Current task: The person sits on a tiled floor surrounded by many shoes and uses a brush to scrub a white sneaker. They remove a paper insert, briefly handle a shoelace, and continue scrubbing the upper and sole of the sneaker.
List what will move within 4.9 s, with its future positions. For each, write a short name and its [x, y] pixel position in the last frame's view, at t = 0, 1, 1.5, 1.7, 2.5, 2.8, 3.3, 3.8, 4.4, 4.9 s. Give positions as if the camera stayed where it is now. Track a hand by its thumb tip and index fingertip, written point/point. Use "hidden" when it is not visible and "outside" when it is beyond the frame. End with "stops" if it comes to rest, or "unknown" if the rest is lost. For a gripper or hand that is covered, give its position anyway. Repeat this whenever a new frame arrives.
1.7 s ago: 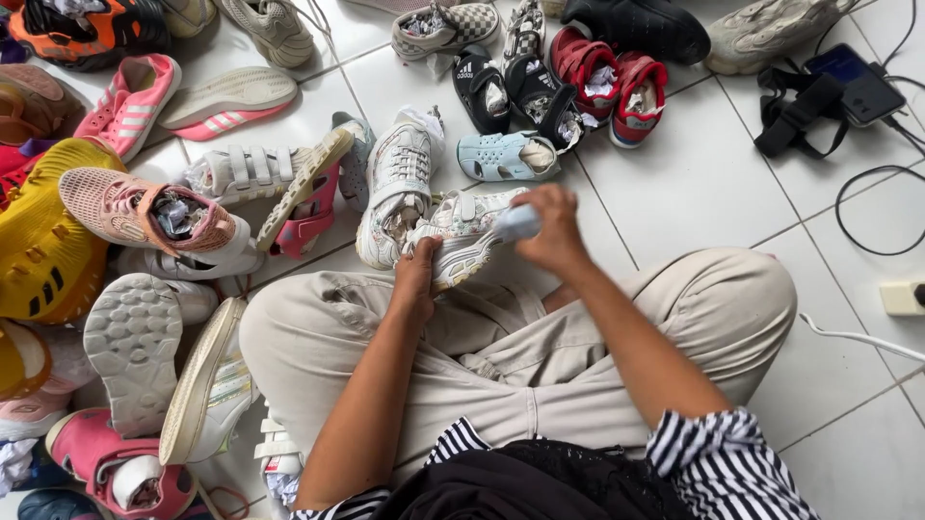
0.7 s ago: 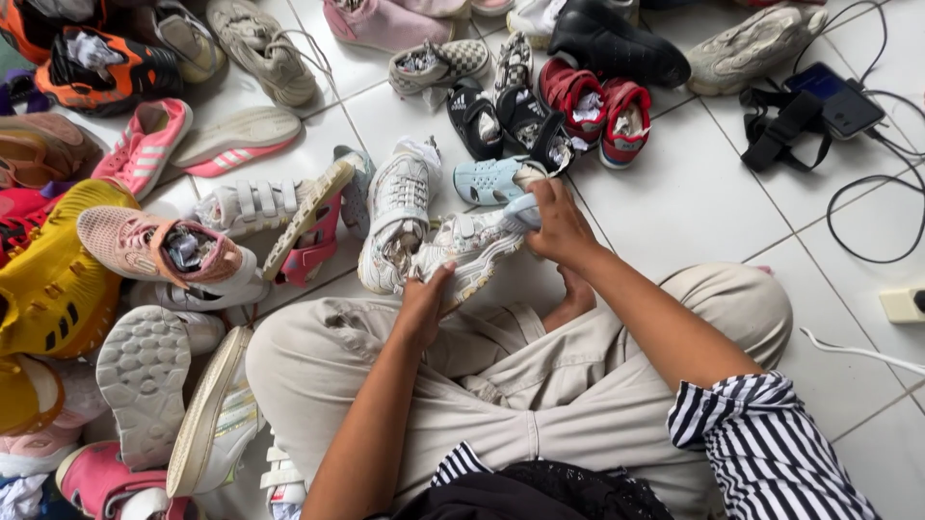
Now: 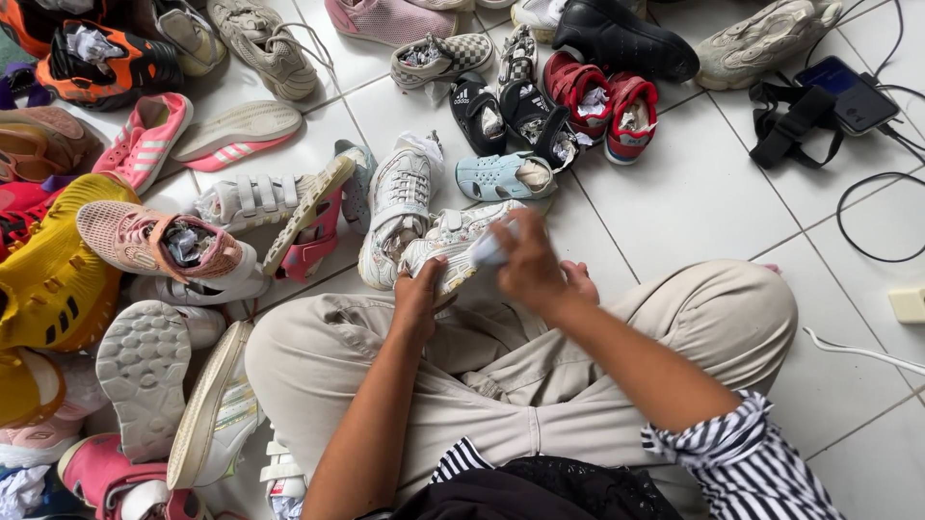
white patterned sneaker: [457, 241] [464, 240] [456, 246] [462, 247] [466, 244] [457, 235] [456, 246] [461, 245] [453, 244] [480, 266]
light blue scrub brush: [488, 248] [454, 306] [474, 270] [518, 232] [526, 218] [465, 272] [488, 250] [514, 222] [485, 252] [544, 224]
left hand: [449, 253]/[418, 269] [451, 250]/[416, 266] [448, 255]/[419, 269] [450, 252]/[419, 265] [451, 253]/[417, 267] [446, 249]/[415, 264] [450, 252]/[422, 265] [454, 251]/[425, 264] [457, 248]/[424, 260] [481, 296]/[445, 237]
right hand: [511, 257]/[493, 228] [463, 284]/[448, 273] [492, 260]/[477, 234] [535, 234]/[528, 197] [542, 222]/[533, 189] [478, 265]/[464, 245] [494, 241]/[492, 219] [529, 231]/[522, 198] [507, 246]/[496, 214] [555, 225]/[570, 193]

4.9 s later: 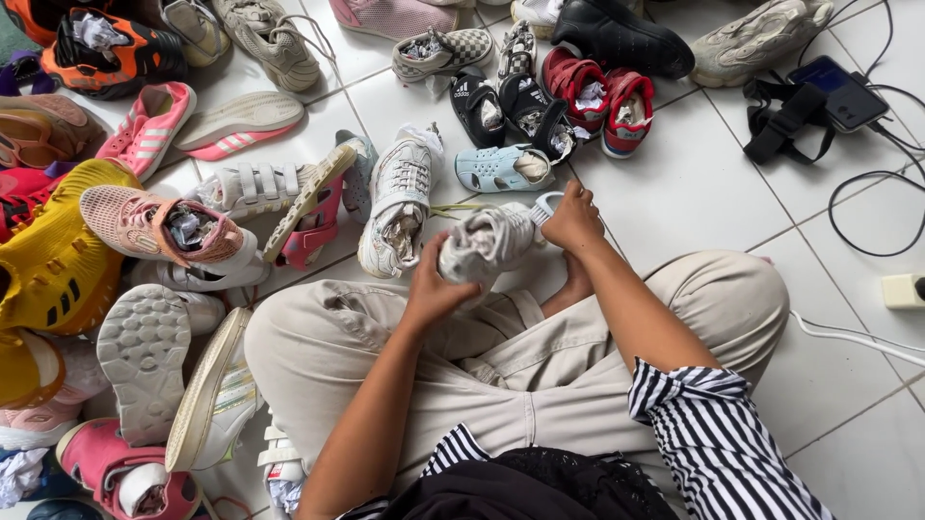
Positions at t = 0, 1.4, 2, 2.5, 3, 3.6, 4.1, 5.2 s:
light blue scrub brush: [545, 212] [597, 179] stops
white sneaker with strap: [397, 205] [397, 205] [415, 233] [422, 202] stops
crumpled white paper: [422, 137] [439, 160] [435, 175] [408, 135] [417, 168] [399, 158] [366, 138] [166, 113]
light blue perforated sandal: [504, 168] [487, 200] [489, 195] [494, 186] [494, 163] [494, 163] [488, 160] [486, 106]
pink closed-toe sandal: [311, 209] [311, 209] [311, 209] [311, 209] [311, 209] [311, 209] [311, 209] [327, 176]
left hand: [483, 288]/[447, 231] [453, 201]/[441, 165] [440, 186]/[429, 183] [401, 132]/[392, 133] [416, 155]/[415, 148] [408, 155]/[385, 141] [397, 154]/[387, 142] [393, 172]/[383, 143]
right hand: [554, 222]/[569, 191] [515, 228]/[513, 213] [515, 224]/[520, 175] [509, 212]/[519, 175] [433, 201]/[428, 129] [439, 208]/[458, 203] [501, 190]/[510, 157] [514, 129]/[505, 110]

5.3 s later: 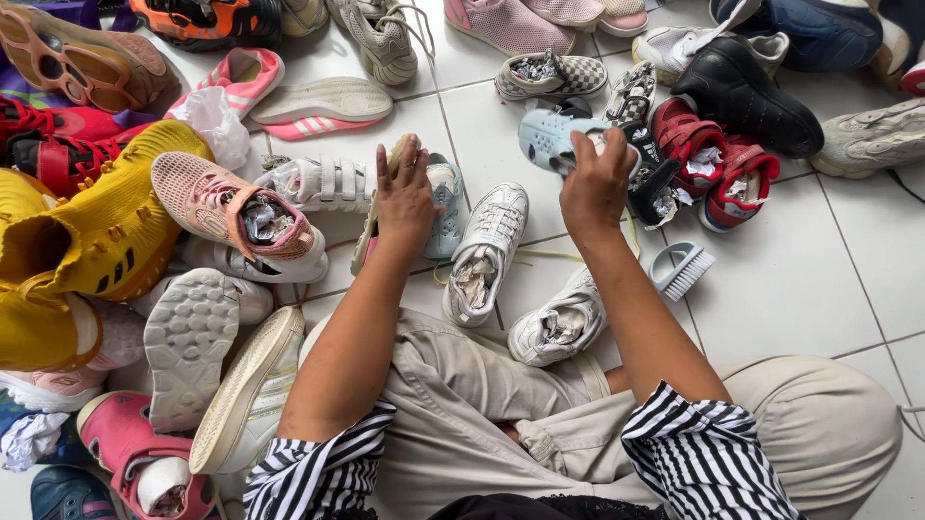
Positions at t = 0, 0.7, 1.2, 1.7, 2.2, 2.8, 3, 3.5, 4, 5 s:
white sneaker with strap: [486, 254] [486, 254] [486, 254] [486, 254] [486, 254] [486, 254] [486, 254] [486, 254] [454, 249] [503, 248]
light blue perforated sandal: [562, 143] [471, 157] [471, 104] [439, 123] [426, 124] [465, 131] stops
light blue perforated sandal: [445, 207] [435, 226] [418, 169] [416, 151] [412, 157] [481, 154] stops
pink closed-toe sandal: [376, 214] [365, 186] stops
yellow shoelace: [545, 253] [545, 253] [545, 253] [545, 253] [545, 253] [545, 253] [545, 253] [545, 253] [539, 256] [665, 219]
left hand: [443, 204]/[423, 176] [450, 214]/[436, 186] [422, 167]/[418, 158] [445, 168]/[435, 146] [436, 165]/[427, 149] [691, 491]/[698, 493] outside [605, 491]/[663, 507] [479, 236]/[483, 225] [559, 228]/[550, 228]
right hand: [582, 164]/[577, 140] [498, 155]/[477, 149] [532, 112]/[501, 84] [470, 127]/[493, 121] [442, 177]/[432, 151] [640, 69]/[648, 48] [773, 45]/[771, 46] [634, 180]/[638, 181] [547, 269]/[554, 254] [741, 163]/[753, 139]

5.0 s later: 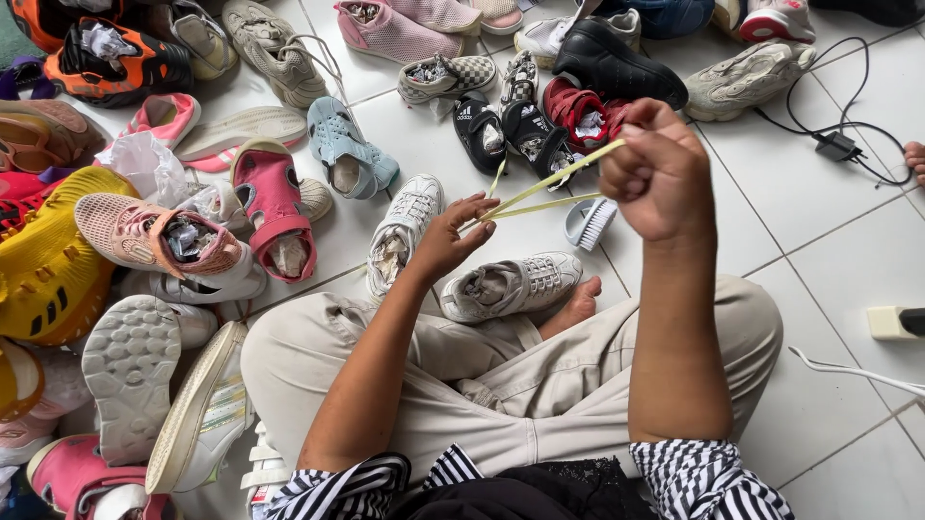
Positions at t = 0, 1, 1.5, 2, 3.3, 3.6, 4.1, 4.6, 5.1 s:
white patterned sneaker: [512, 286] [512, 286] [512, 286] [512, 286] [512, 286] [512, 286] [525, 274] [519, 277] [489, 247]
light blue scrub brush: [590, 222] [590, 222] [590, 222] [590, 222] [590, 222] [590, 222] [590, 222] [569, 209] [506, 223]
yellow shoelace: [542, 191] [438, 212] [467, 209] [441, 223] [219, 110] stops
left hand: [494, 227]/[487, 228] [422, 166]/[438, 189] [469, 233]/[477, 222] [451, 217]/[455, 226] [388, 158]/[392, 143] [344, 151]/[354, 136] [474, 282]/[477, 255] [452, 324]/[457, 300] [458, 261]/[414, 231]
right hand: [626, 135]/[630, 112] [460, 218]/[461, 214] [481, 211]/[479, 202] [456, 240]/[458, 247] [337, 427]/[318, 362] outside [468, 246]/[453, 225] [543, 232]/[566, 218] [509, 230]/[505, 196]

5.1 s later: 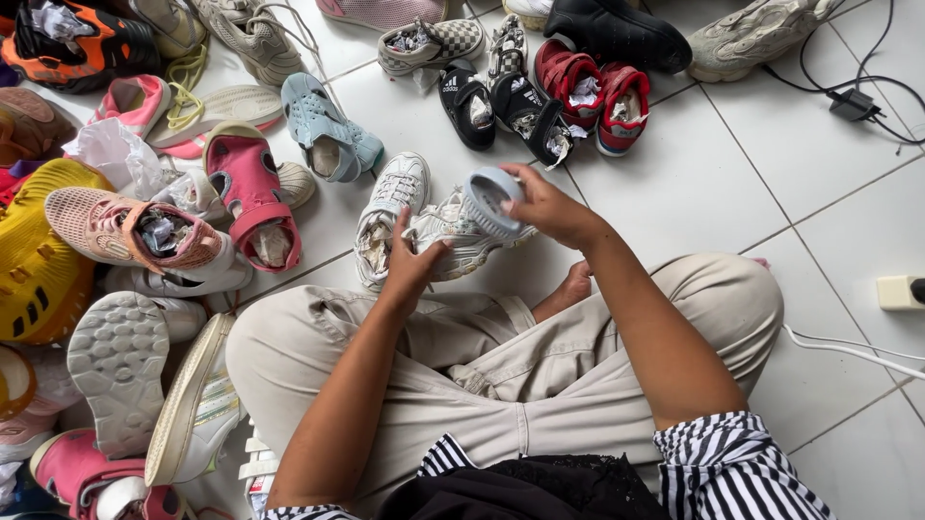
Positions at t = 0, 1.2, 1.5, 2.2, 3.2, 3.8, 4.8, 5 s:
white patterned sneaker: [462, 234] [461, 222] [474, 203] [453, 216] [460, 201] [457, 215] [463, 204] [466, 209]
light blue scrub brush: [494, 201] [508, 197] [456, 247] [506, 201] [438, 255] [507, 183] [474, 210] [473, 205]
left hand: [450, 240]/[404, 209] [443, 225]/[413, 222] [439, 220]/[408, 213] [447, 214]/[422, 216] [433, 218]/[417, 235] [437, 218]/[418, 235] [452, 218]/[423, 221] [448, 219]/[421, 222]
right hand: [502, 206]/[498, 169] [519, 221]/[502, 174] [484, 260]/[444, 223] [533, 218]/[508, 180] [466, 241]/[437, 231] [529, 208]/[521, 171] [497, 215]/[474, 171] [479, 209]/[466, 184]

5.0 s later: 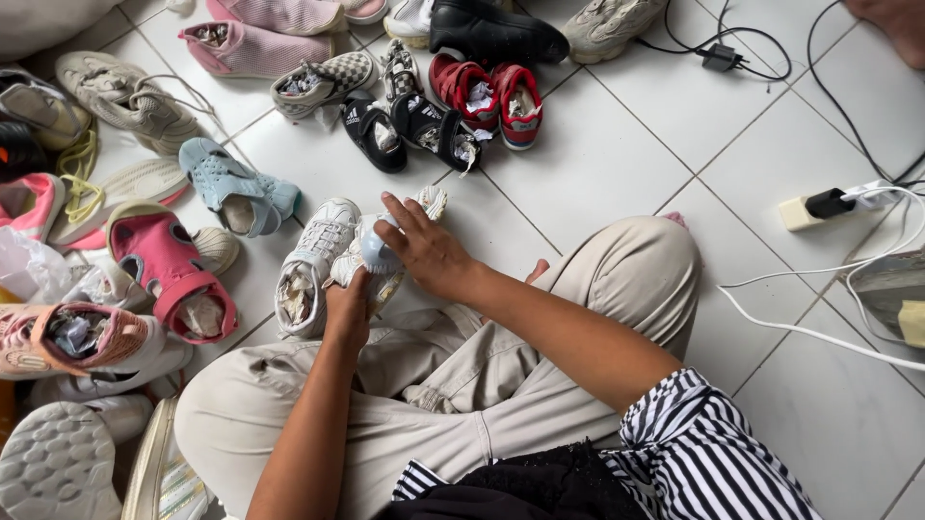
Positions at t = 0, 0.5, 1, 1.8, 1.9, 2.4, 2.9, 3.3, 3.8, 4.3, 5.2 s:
light blue scrub brush: [380, 246] [391, 258] [380, 258] [384, 257] [386, 266] [386, 292] [393, 266] [392, 268] [410, 228] [442, 198] [430, 206]
left hand: [376, 256]/[354, 264] [375, 262]/[359, 276] [373, 274]/[358, 288] [383, 261]/[353, 271] [377, 260]/[351, 270] [367, 264]/[350, 276] [371, 267]/[358, 277] [370, 258]/[363, 274] [362, 255]/[357, 284] stops
right hand: [402, 240]/[379, 221] [420, 258]/[397, 240] [401, 255]/[393, 251] [406, 278]/[396, 271] [398, 301]/[392, 289] [392, 338]/[359, 302] [395, 283]/[378, 277] [386, 282]/[373, 274] [397, 246]/[391, 247] [438, 217]/[429, 208] [431, 232]/[404, 202]

